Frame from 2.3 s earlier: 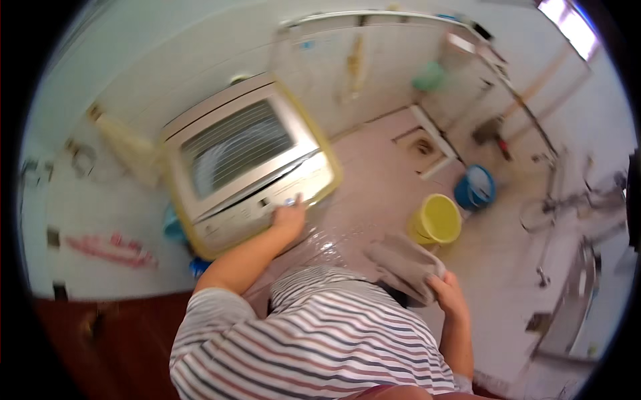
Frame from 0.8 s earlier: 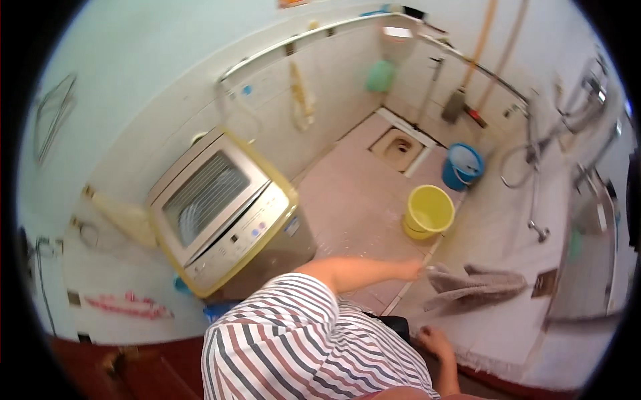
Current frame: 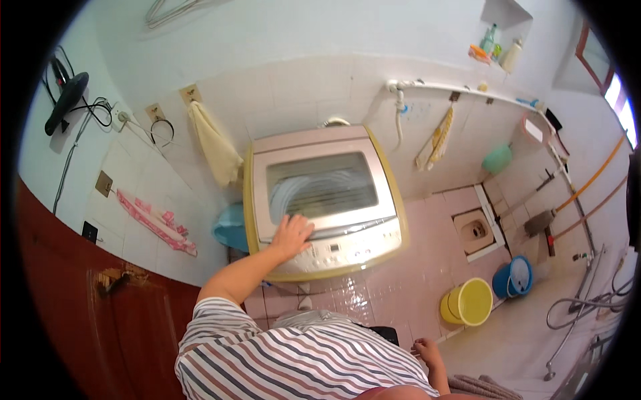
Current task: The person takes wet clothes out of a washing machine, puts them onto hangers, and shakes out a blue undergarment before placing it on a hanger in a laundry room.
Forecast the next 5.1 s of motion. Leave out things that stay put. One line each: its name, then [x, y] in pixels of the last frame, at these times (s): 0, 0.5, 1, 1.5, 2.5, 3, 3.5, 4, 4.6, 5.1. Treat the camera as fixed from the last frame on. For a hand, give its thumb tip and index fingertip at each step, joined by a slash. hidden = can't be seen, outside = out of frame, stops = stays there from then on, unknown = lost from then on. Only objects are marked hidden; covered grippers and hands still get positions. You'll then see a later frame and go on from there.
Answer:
washing machine lid: [320, 187] [305, 177] [284, 115] [292, 102] [301, 109] stops
white wire hanger: hidden [158, 10] [158, 10] [158, 10] outside outside [380, 155] [461, 305] [415, 367] [426, 312]
left hand: [310, 245]/[312, 225] [311, 240]/[316, 233] [293, 129]/[291, 117] [292, 72]/[282, 74] outside unknown
right hand: [414, 344]/[414, 343] [384, 300]/[386, 297] [395, 271]/[398, 271] [389, 272]/[389, 271] [389, 291]/[389, 292] [401, 259]/[403, 259] [430, 166]/[408, 149] [473, 286]/[468, 291] [424, 343]/[420, 347] [432, 301]/[428, 307]

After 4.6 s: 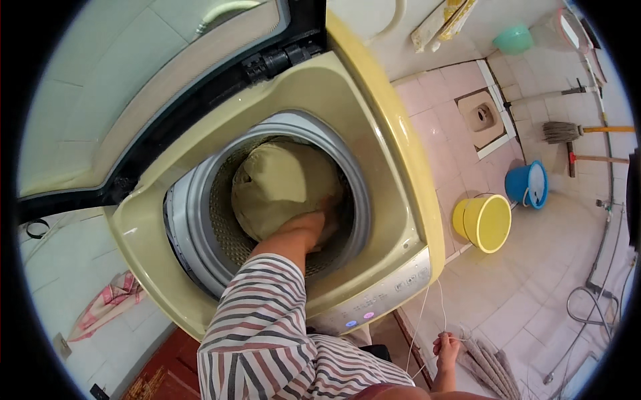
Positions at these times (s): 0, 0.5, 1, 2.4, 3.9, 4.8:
white wire hanger: [433, 330] [447, 308] [469, 344] [541, 379] [496, 381] outside
khaki shorts: [285, 190] [256, 216] hidden outside outside outside
left hand: [321, 220]/[327, 212] [252, 212]/[256, 203] unknown
right hand: [444, 333]/[440, 337] [460, 326]/[454, 330] outside/[476, 374] [521, 394]/[523, 390] outside/[474, 399] outside

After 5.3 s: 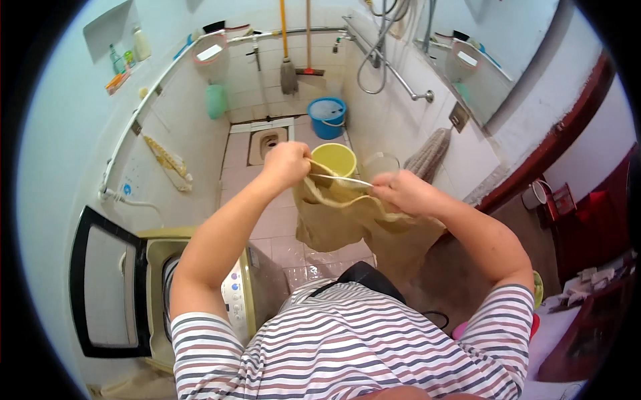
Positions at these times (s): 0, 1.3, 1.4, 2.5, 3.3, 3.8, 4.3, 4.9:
khaki shorts: [361, 222] [397, 181] [389, 178] hidden hidden hidden hidden hidden
left hand: [303, 162]/[306, 158] [187, 278]/[185, 275] [159, 286]/[157, 283] unknown
right hand: [378, 192]/[377, 196] [425, 154]/[428, 152] [421, 152]/[425, 151] [361, 163]/[368, 160] [355, 175]/[355, 173] [355, 174]/[355, 173] [349, 175]/[352, 175] [319, 172]/[320, 169]

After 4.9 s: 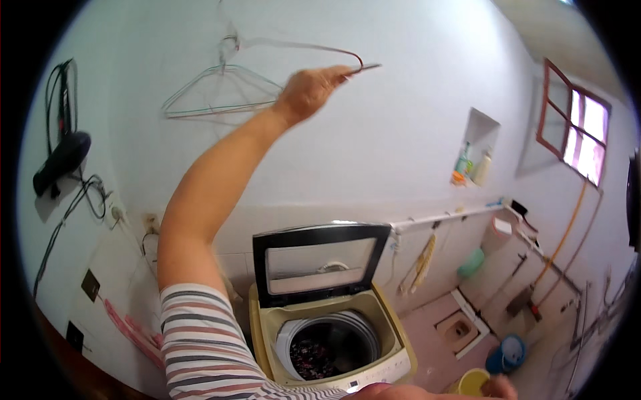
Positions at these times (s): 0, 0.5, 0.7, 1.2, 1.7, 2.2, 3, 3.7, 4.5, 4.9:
pink wire hanger: [311, 58] [421, 311] [414, 328] [347, 352] [341, 329] [341, 326] hidden hidden hidden hidden
pale beige wire hanger: [319, 64] [433, 300] [425, 322] [374, 347] [377, 334] [370, 336] [370, 364] [367, 311] [408, 384] [416, 383]
black floral shorts: [312, 357] [312, 357] [312, 357] [312, 357] [312, 357] [312, 357] [312, 357] [308, 358] [305, 359] [318, 343]
left hand: [333, 81]/[343, 73] [483, 314]/[486, 318] [458, 344]/[458, 350] [378, 358]/[381, 352] [346, 338]/[353, 337] [352, 354]/[353, 339] [367, 345]/[365, 342] [398, 350]/[399, 349] [290, 387]/[289, 384] [297, 375]/[297, 373]
right hand: [484, 387]/[486, 386] [499, 300]/[489, 297] [489, 315]/[481, 311] [420, 339]/[417, 335] [430, 335]/[428, 329] [418, 342]/[416, 336] [427, 364]/[422, 347] [420, 374]/[412, 369] outside outside

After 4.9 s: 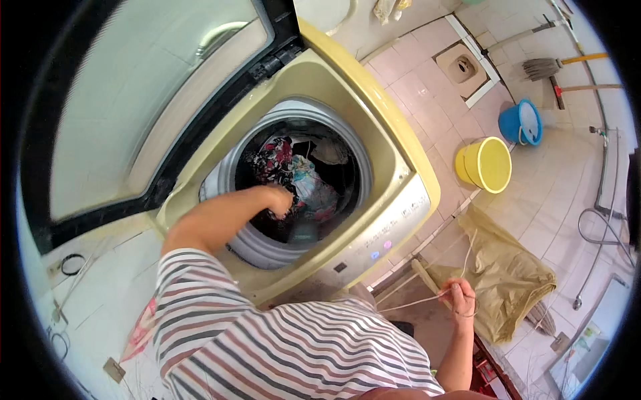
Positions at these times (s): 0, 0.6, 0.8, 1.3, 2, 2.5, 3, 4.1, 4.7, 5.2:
pale beige wire hanger: [441, 280] [534, 302] [535, 375] hidden hidden hidden [575, 333] [593, 333] [578, 319] [566, 273]
black floral shorts: [274, 168] hidden hidden hidden hidden [544, 395] [530, 374] [545, 327] [521, 327] [509, 275]
right hand: [456, 282]/[450, 282] [535, 318]/[535, 297] [568, 375]/[583, 357] unknown

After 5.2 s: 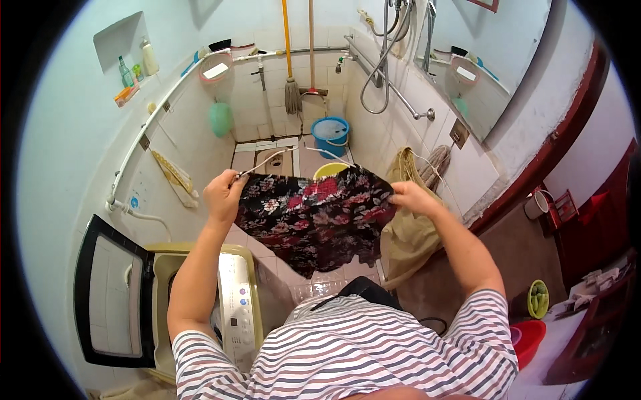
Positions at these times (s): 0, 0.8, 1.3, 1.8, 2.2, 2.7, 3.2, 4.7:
pink wire hanger: hidden hidden hidden hidden hidden hidden [203, 293] [400, 287]
pale beige wire hanger: [306, 165] [330, 221] [425, 180] [431, 191] hidden hidden hidden hidden
black floral shorts: [319, 218] [337, 230] [392, 215] [407, 218] [385, 221] stops
left hand: [244, 177]/[239, 178] [320, 252]/[308, 236] [306, 291]/[300, 278] [269, 305]/[262, 296] [204, 322]/[203, 324] [235, 282]/[234, 282] [208, 309]/[208, 306] [246, 289]/[243, 285]
right hand: [389, 202]/[384, 199] [333, 188]/[331, 196] [431, 164]/[430, 174] [430, 176]/[432, 181] [425, 181]/[427, 182] [397, 269]/[400, 268] [274, 262]/[272, 260] [403, 260]/[408, 261]

